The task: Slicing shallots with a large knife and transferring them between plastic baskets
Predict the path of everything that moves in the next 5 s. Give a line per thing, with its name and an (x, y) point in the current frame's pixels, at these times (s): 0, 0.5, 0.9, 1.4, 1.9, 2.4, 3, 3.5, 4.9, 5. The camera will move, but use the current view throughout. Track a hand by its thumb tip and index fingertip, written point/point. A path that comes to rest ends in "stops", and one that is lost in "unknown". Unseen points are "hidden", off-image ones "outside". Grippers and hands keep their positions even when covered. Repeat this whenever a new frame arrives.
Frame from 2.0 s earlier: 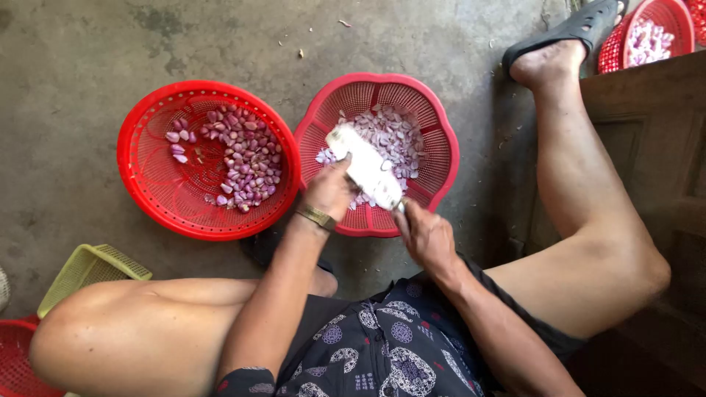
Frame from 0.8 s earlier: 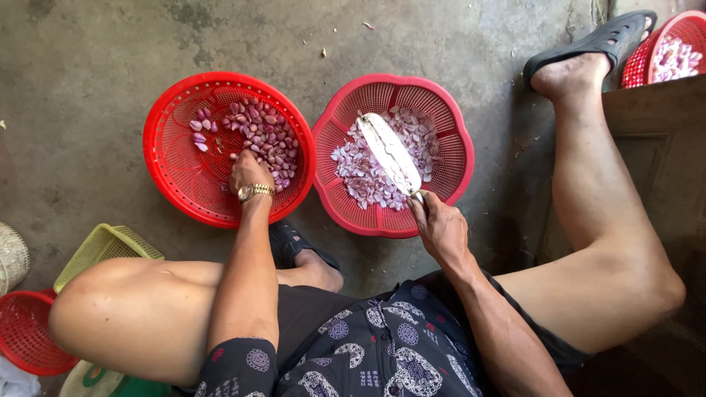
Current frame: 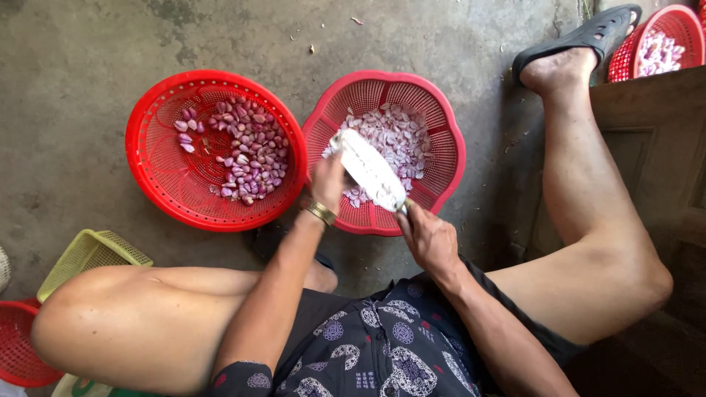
large slicing knife with slotted blade: (372, 173) (385, 153) (376, 162) (373, 173) (374, 174) (385, 151) (382, 154) (380, 160) (377, 166) (377, 166)
left hand: (342, 151)/(350, 159) (366, 154)/(373, 161) (360, 151)/(366, 159) (357, 148)/(360, 154) (357, 151)/(358, 152) (374, 168)/(372, 167) (245, 156)/(240, 154) (333, 136)/(331, 139) (360, 150)/(358, 160) (359, 152)/(357, 164)
right hand: (397, 216)/(403, 204) (403, 201)/(410, 194) (398, 208)/(403, 199) (397, 219)/(403, 210) (398, 219)/(404, 210) (404, 197)/(412, 189) (403, 198)/(410, 193) (403, 205)/(411, 196) (399, 211)/(407, 202) (399, 210)/(407, 200)

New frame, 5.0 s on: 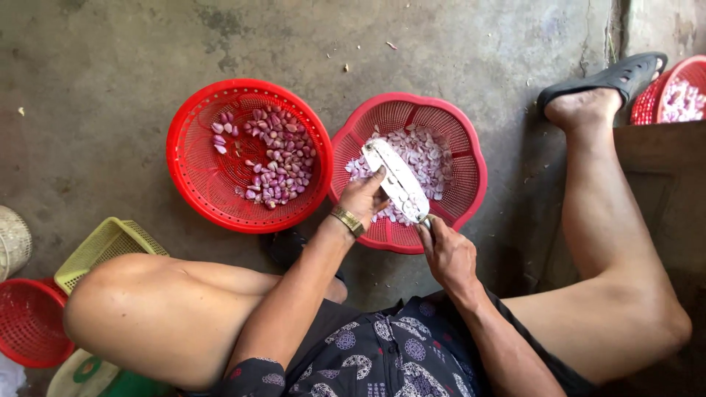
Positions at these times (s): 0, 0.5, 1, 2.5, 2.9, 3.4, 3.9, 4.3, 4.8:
large slicing knife with slotted blade: (399, 184) (399, 184) (411, 176) (398, 180) (404, 178) (393, 189) (408, 173) (418, 172) (401, 192)
left hand: (384, 169)/(381, 180) (386, 171)/(386, 179) (286, 153)/(267, 145) (282, 164)/(278, 165) (361, 153)/(360, 154) (378, 180)/(387, 186) (400, 179)/(408, 193) (412, 176)/(416, 184) (383, 159)/(383, 181)
right hand: (418, 228)/(426, 220) (418, 228)/(426, 220) (425, 222)/(428, 220) (413, 224)/(421, 227) (418, 220)/(424, 227) (412, 232)/(418, 227) (423, 218)/(429, 216) (432, 214)/(438, 213) (419, 236)/(425, 235)

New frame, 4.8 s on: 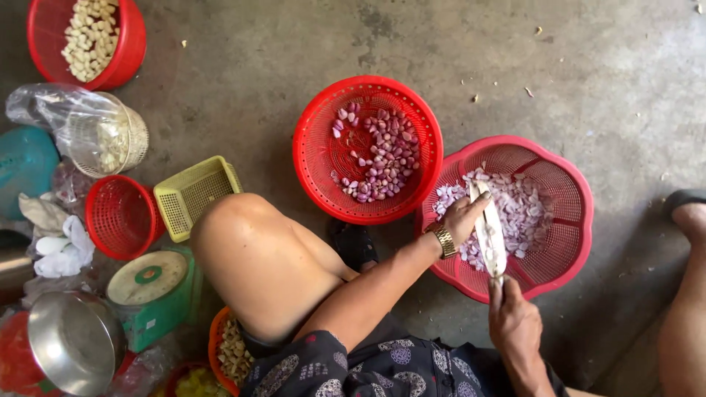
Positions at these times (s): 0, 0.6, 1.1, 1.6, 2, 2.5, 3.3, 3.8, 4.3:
large slicing knife with slotted blade: (489, 234) (513, 220) (500, 226) (499, 225) (510, 223) (501, 223) (493, 226) (506, 220) (488, 231)
left hand: (486, 196)/(475, 216) (510, 221)/(494, 237) (494, 213)/(488, 229) (491, 203)/(484, 211) (478, 199)/(474, 190) (374, 171)/(377, 158) (455, 162)/(457, 179) (494, 213)/(489, 222) (483, 194)/(479, 213)
right hand: (493, 284)/(498, 285) (511, 270)/(518, 275) (501, 279)/(506, 280) (500, 278)/(509, 276) (509, 272)/(514, 274) (503, 271)/(507, 271) (499, 275)/(502, 283) (506, 268)/(514, 274) (493, 283)/(498, 283)

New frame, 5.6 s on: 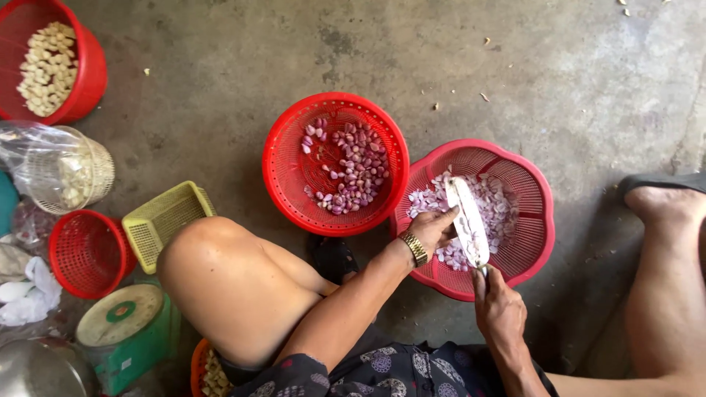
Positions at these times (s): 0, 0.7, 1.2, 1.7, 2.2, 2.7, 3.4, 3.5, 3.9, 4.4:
large slicing knife with slotted blade: (469, 226) (474, 219) (466, 222) (459, 221) (467, 222) (462, 220) (463, 223) (453, 232) stops
left hand: (461, 209)/(456, 220) (428, 187)/(426, 180) (345, 194)/(340, 188) (348, 169)/(346, 168) (429, 198)/(431, 197) (454, 222)/(452, 234) (460, 212)/(457, 225) (451, 206)/(445, 217) (458, 208)/(449, 215) (460, 211)/(456, 219)
right hand: (475, 275)/(484, 271) (479, 270)/(484, 264) (471, 268)/(475, 270) (468, 267)/(473, 275) (474, 267)/(479, 267) (470, 269)/(477, 263) (472, 273)/(478, 268) (460, 282)/(468, 277) (466, 282)/(474, 275) (466, 277)/(472, 273)

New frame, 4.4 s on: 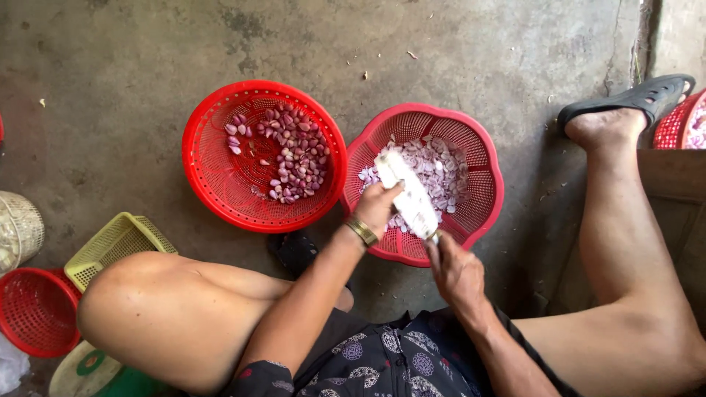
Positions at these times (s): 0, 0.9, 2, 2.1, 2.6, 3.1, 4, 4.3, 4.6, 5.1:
large slicing knife with slotted blade: (409, 198) (432, 183) (401, 207) (406, 195) (412, 189) (407, 195) (415, 185) (426, 182) (424, 182) (419, 183)
left hand: (407, 182)/(406, 190) (383, 198)/(392, 199) (371, 161)/(382, 168) (387, 175)/(389, 188) (400, 174)/(403, 185) (399, 175)/(396, 182) (407, 182)/(407, 195) (396, 183)/(402, 168) (287, 157)/(285, 147) (300, 137)/(299, 135)
right hand: (427, 245)/(433, 239) (439, 227)/(446, 229) (422, 250)/(430, 239) (424, 241)/(432, 231) (428, 238)/(434, 232) (425, 242)/(431, 234) (432, 233)/(436, 232) (437, 227)/(442, 225) (437, 225)/(440, 222) (432, 228)/(436, 226)

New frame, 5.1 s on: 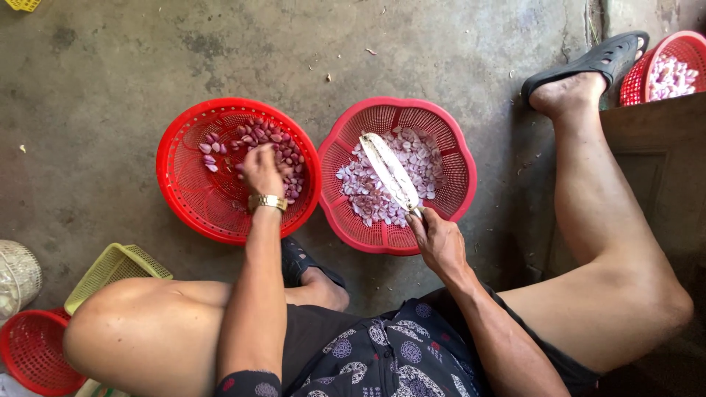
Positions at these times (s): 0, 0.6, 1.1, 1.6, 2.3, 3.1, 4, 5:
large slicing knife with slotted blade: (392, 175) (391, 175) (380, 188) (384, 185) (387, 181) (397, 172) (380, 196) (378, 188)
left hand: (272, 147)/(271, 146) (378, 178)/(385, 185) (360, 161)/(367, 177) (371, 164)/(372, 174) (371, 170)/(372, 183) (255, 176)/(249, 176) (331, 168)/(342, 174) (367, 174)/(369, 169)
right hand: (409, 217)/(414, 215) (411, 219)/(418, 213) (403, 233)/(411, 231) (407, 228)/(415, 224) (409, 224)/(415, 222) (413, 217)/(417, 215) (408, 238)/(414, 228) (401, 232)/(411, 232)

